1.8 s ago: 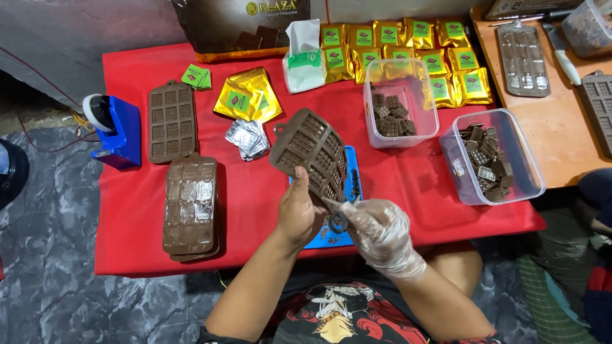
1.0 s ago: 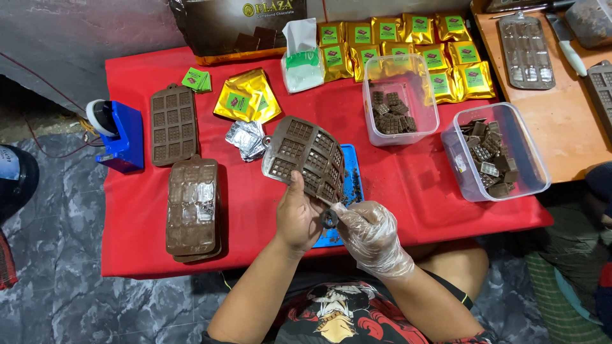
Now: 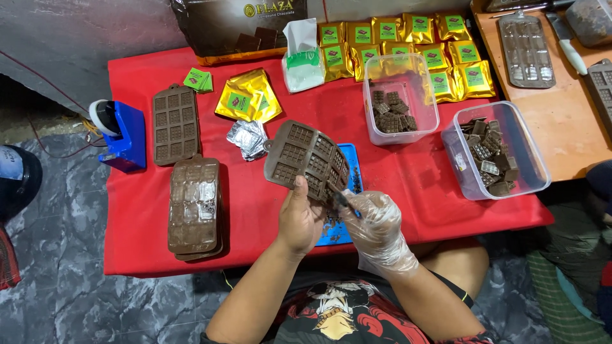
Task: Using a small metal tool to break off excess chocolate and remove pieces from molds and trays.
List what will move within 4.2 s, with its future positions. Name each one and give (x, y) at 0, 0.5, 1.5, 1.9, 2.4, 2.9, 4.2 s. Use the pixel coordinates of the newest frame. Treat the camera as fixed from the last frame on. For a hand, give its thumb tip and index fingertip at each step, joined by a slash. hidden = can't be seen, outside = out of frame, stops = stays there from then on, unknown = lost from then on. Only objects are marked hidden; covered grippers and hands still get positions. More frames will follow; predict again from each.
brown silicone chocolate mold: (310, 163) (305, 164) (306, 166) (304, 166) (309, 171) (311, 169) (322, 178)
small black-handled scissors: (344, 202) (340, 215) (334, 208) (334, 209) (339, 193) (334, 195) (340, 193)
left hand: (297, 165)/(328, 176) (301, 178)/(327, 196) (305, 173)/(330, 218) (303, 182)/(330, 218) (304, 188)/(330, 175) (307, 190)/(317, 163) (304, 182)/(322, 161)
right hand: (345, 197)/(346, 197) (336, 210)/(341, 209) (334, 211)/(340, 215) (333, 209)/(343, 212) (350, 199)/(342, 191) (348, 199)/(342, 198) (353, 183)/(343, 184)

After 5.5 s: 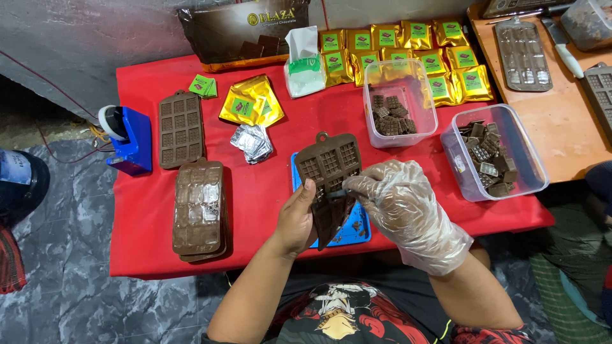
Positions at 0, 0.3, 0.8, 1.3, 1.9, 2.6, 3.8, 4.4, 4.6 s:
brown silicone chocolate mold: (329, 183) (331, 183) (328, 183) (318, 171) (315, 170) (316, 169) (315, 171) stops
small black-handled scissors: (344, 193) (347, 190) (344, 192) (340, 220) stops
left hand: (303, 185)/(322, 174) (306, 187)/(324, 175) (310, 180)/(335, 171) (300, 181)/(318, 163) (303, 181)/(317, 156) (300, 180)/(321, 161) (298, 183)/(314, 159) (298, 186)/(315, 165) (303, 186)/(318, 163)
right hand: (357, 190)/(348, 187) (359, 186)/(349, 183) (360, 190)/(348, 184) (330, 215)/(340, 219) (329, 219)/(336, 224) (330, 217)/(336, 225) (326, 213)/(334, 221) (336, 215)/(345, 219) (337, 218)/(345, 216)

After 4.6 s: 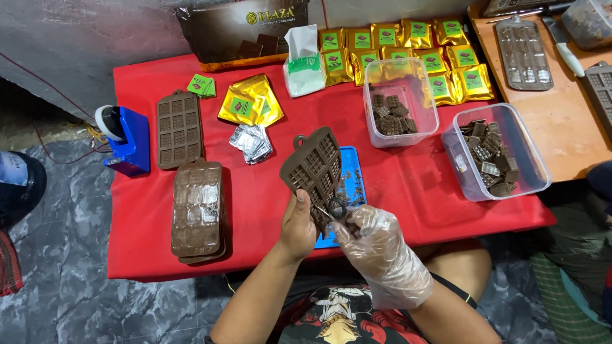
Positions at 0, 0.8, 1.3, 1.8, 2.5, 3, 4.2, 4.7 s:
brown silicone chocolate mold: (316, 176) (309, 179) (306, 179) (303, 182) stops
small black-handled scissors: (337, 218) (331, 214) (332, 203) (332, 201) (333, 201) (331, 209) (344, 185) (338, 196)
left hand: (302, 188)/(317, 164) (288, 187)/(306, 167) (289, 194)/(299, 174) (287, 201)/(292, 183) (284, 202)/(289, 185) (287, 192)/(297, 168) (297, 189)/(296, 159) (289, 193)/(287, 167)
right hand: (336, 219)/(344, 217) (335, 218)/(336, 209) (336, 211)/(338, 203) (334, 206)/(337, 199) (335, 206)/(338, 201) (330, 212)/(331, 206) (345, 190)/(348, 191) (332, 199)/(338, 202)

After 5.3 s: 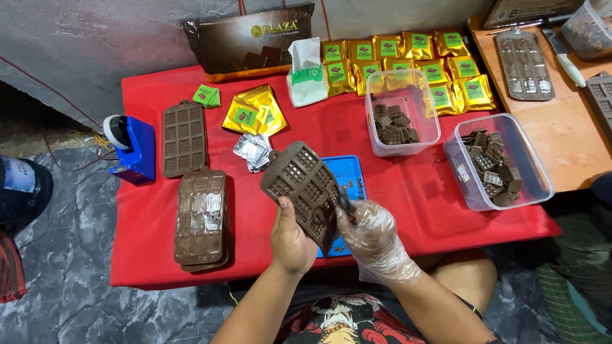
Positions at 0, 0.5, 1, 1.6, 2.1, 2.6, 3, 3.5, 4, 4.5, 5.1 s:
brown silicone chocolate mold: (305, 192) (303, 192) (305, 192) (308, 194) (309, 194) (313, 198) (315, 201) (309, 201) (308, 198) stops
small black-handled scissors: (345, 204) (347, 201) (343, 203) (347, 185) (347, 180) (359, 175) (359, 179) (355, 182) (354, 181) (354, 185) (355, 179)
left hand: (293, 199)/(296, 173) (284, 198)/(291, 175) (291, 208)/(294, 187) (296, 208)/(303, 177) (297, 207)/(304, 171) (299, 208)/(323, 177) (285, 201)/(311, 180) (280, 187)/(320, 176) (278, 181)/(319, 174) (274, 175)/(314, 171) (279, 179)/(319, 172)
right hand: (339, 204)/(345, 207) (348, 197)/(351, 201) (340, 205)/(347, 204) (347, 182)/(349, 183) (362, 180)/(353, 175) (352, 167)/(346, 164) (352, 173)/(347, 175) (355, 174)/(350, 177) (355, 172)/(349, 178) (356, 177)/(349, 181) (358, 169)/(349, 171)

